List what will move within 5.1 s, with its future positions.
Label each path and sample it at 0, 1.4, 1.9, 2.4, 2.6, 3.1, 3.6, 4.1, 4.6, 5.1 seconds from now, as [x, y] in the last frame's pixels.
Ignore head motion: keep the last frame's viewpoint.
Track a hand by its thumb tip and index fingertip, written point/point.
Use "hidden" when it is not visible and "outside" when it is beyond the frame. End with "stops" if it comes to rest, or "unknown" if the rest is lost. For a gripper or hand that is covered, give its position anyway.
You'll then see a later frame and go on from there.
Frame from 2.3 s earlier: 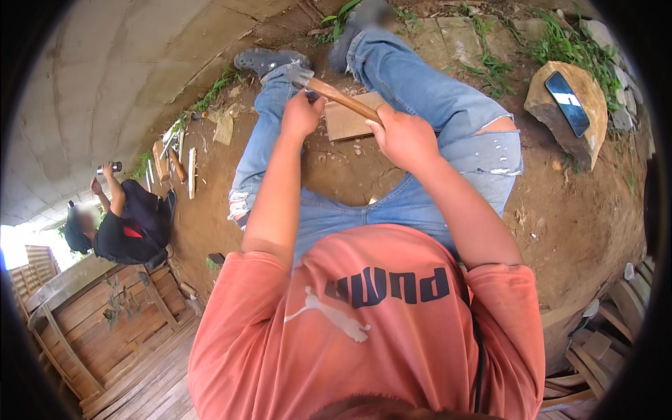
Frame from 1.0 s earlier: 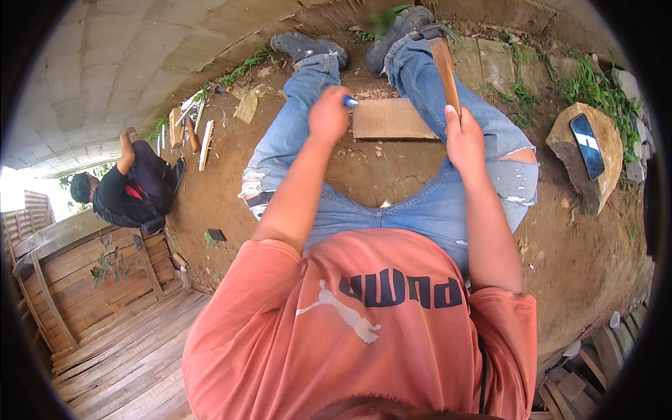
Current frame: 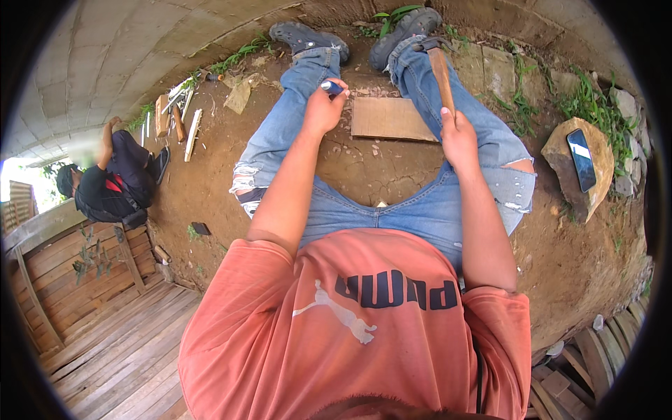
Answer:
claw hammer with wooden handle: [442, 80] [400, 95] [401, 96] [416, 87] [415, 87] [414, 87] [413, 87] [413, 87] [413, 87] [404, 88]
blue-handled screwdriver: [337, 90] [364, 90] [327, 101] [330, 87] [331, 87] [332, 87] [334, 88] stops
left hand: [348, 93]/[344, 89] [369, 96]/[363, 88] [339, 102]/[334, 99] [343, 89]/[337, 88] [345, 91]/[338, 90] [345, 90]/[339, 89] [346, 91]/[340, 89] [347, 91]/[342, 89] stops
right hand: [445, 109]/[445, 124] [419, 130]/[430, 133] [416, 128]/[428, 132] [427, 118]/[435, 129] stops

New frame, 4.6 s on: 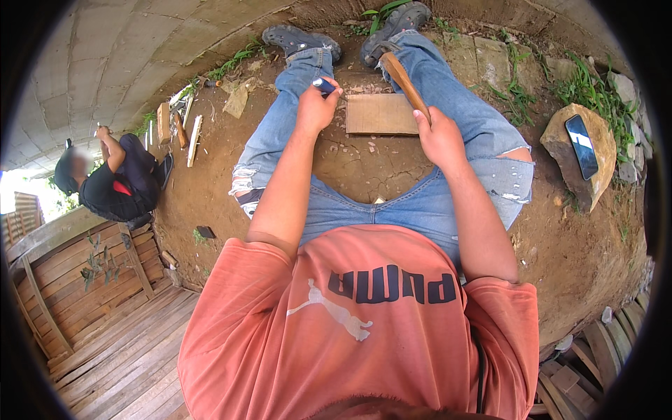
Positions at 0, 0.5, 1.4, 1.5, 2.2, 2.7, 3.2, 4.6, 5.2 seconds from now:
claw hammer with wooden handle: [403, 82] [393, 83] [366, 95] [367, 98] [377, 94] [383, 94] [386, 98] [409, 81] [378, 99]
blue-handled screwdriver: [328, 87] [331, 88] [337, 89] [337, 89] [342, 85] [342, 87] [323, 103] [336, 89] [339, 89]
left hand: [340, 91]/[334, 88] [343, 91]/[337, 87] [346, 92]/[337, 87] [347, 91]/[338, 85] [350, 91]/[343, 85] [351, 92]/[344, 85] [331, 104]/[326, 97] [346, 94]/[340, 86] [349, 91]/[342, 84]
right hand: [417, 112]/[426, 122] [411, 115]/[423, 122] [393, 130]/[409, 132] [395, 130]/[411, 133] [403, 124]/[418, 129] [406, 125]/[421, 129] [405, 128]/[417, 129] [419, 111]/[427, 121] [402, 127]/[417, 130]

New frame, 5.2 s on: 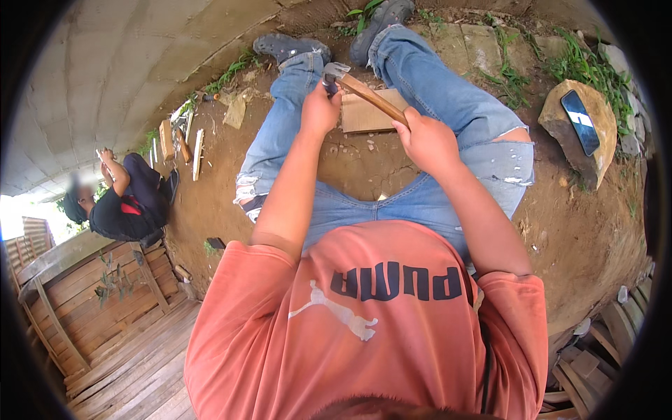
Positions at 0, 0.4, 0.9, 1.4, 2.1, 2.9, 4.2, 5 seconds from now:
claw hammer with wooden handle: [370, 96] [369, 101] [407, 76] [404, 78] [404, 78] [402, 79] [357, 97] [375, 96]
blue-handled screwdriver: [332, 90] [339, 109] [311, 99] [313, 99] [312, 100] [313, 99] [326, 94] [333, 96]
left hand: [341, 91]/[334, 85] [342, 112]/[337, 105] [322, 100]/[318, 96] [325, 100]/[321, 96] [323, 101]/[319, 96] [325, 100]/[320, 95] [335, 98]/[329, 94] [342, 100]/[336, 94]
right hand: [396, 121]/[411, 122] [396, 129]/[411, 131] [418, 104]/[426, 116] [416, 104]/[426, 116] [416, 103]/[424, 116] [415, 103]/[424, 116] [384, 127]/[403, 126] [397, 128]/[412, 131]

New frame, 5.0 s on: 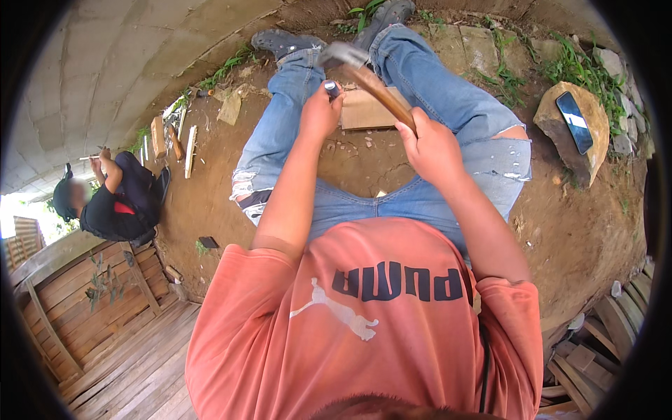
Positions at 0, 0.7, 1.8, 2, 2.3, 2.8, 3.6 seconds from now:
claw hammer with wooden handle: [378, 92] [373, 88] [402, 82] [401, 81] [401, 81] [401, 82] [395, 81]
blue-handled screwdriver: [333, 92] [331, 91] [317, 101] [318, 102] [320, 101] [320, 102] [328, 101]
left hand: [342, 96]/[336, 91] [341, 96]/[335, 90] [329, 103]/[324, 99] [330, 103]/[325, 99] [330, 104]/[326, 100] [330, 105]/[326, 101] [338, 107]/[332, 101]
right hand: [399, 124]/[414, 127] [402, 124]/[417, 125] [418, 110]/[428, 121] stops

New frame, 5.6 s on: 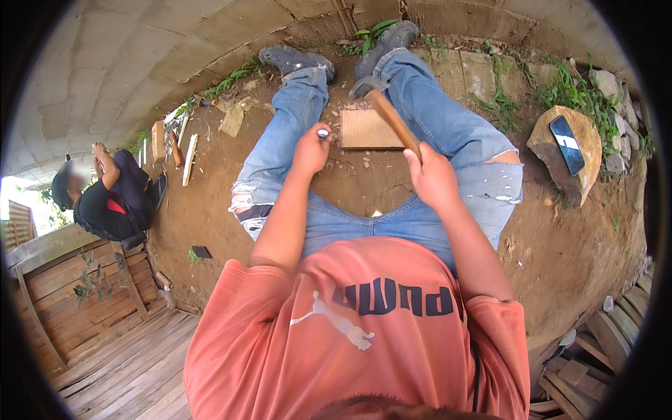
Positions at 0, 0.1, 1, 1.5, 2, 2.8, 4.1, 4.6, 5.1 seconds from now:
claw hammer with wooden handle: [392, 119] [408, 114] [409, 116] [406, 116] [411, 120] [406, 135] [395, 138] [384, 115] [399, 119]
blue-handled screwdriver: [324, 135] [312, 133] [324, 129] [356, 138] [355, 142] [311, 113] [314, 136] [300, 135] [305, 139]
left hand: [330, 140]/[327, 132] [321, 134]/[317, 128] [331, 134]/[327, 128] [359, 144]/[355, 137] [356, 149]/[352, 143] [319, 113]/[312, 111] [328, 137]/[318, 134] [307, 130]/[303, 134] [315, 134]/[307, 139]
right hand: [408, 153]/[419, 160] [416, 146]/[424, 155] [418, 143]/[423, 155] [417, 144]/[425, 155] [421, 146]/[430, 156] [419, 156]/[432, 161] [412, 158]/[423, 161] [396, 131]/[409, 134] [412, 143]/[424, 150]

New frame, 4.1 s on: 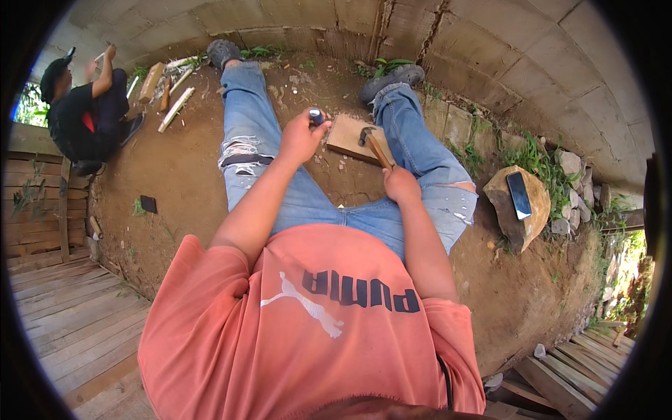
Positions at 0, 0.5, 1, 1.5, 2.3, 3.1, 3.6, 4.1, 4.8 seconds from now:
claw hammer with wooden handle: [377, 150] [373, 130] [385, 136] [377, 150] [367, 154] [373, 148] stops
blue-handled screwdriver: [317, 119] [300, 117] [303, 122] [309, 117] [321, 138] [304, 141] [301, 117] [320, 105] [323, 109]
left hand: [329, 124]/[321, 119] [309, 115]/[302, 118] [314, 121]/[303, 123] [320, 114]/[308, 121] [332, 139]/[324, 146] [312, 138]/[310, 141] [312, 116]/[305, 113] [330, 109]/[323, 105] [325, 115]/[325, 105]
right hand: [386, 170]/[393, 177] [378, 145]/[387, 153] [391, 157]/[398, 168] [387, 168]/[395, 174] [377, 172]/[385, 175] [380, 172]/[387, 174] [381, 166]/[386, 169] stops

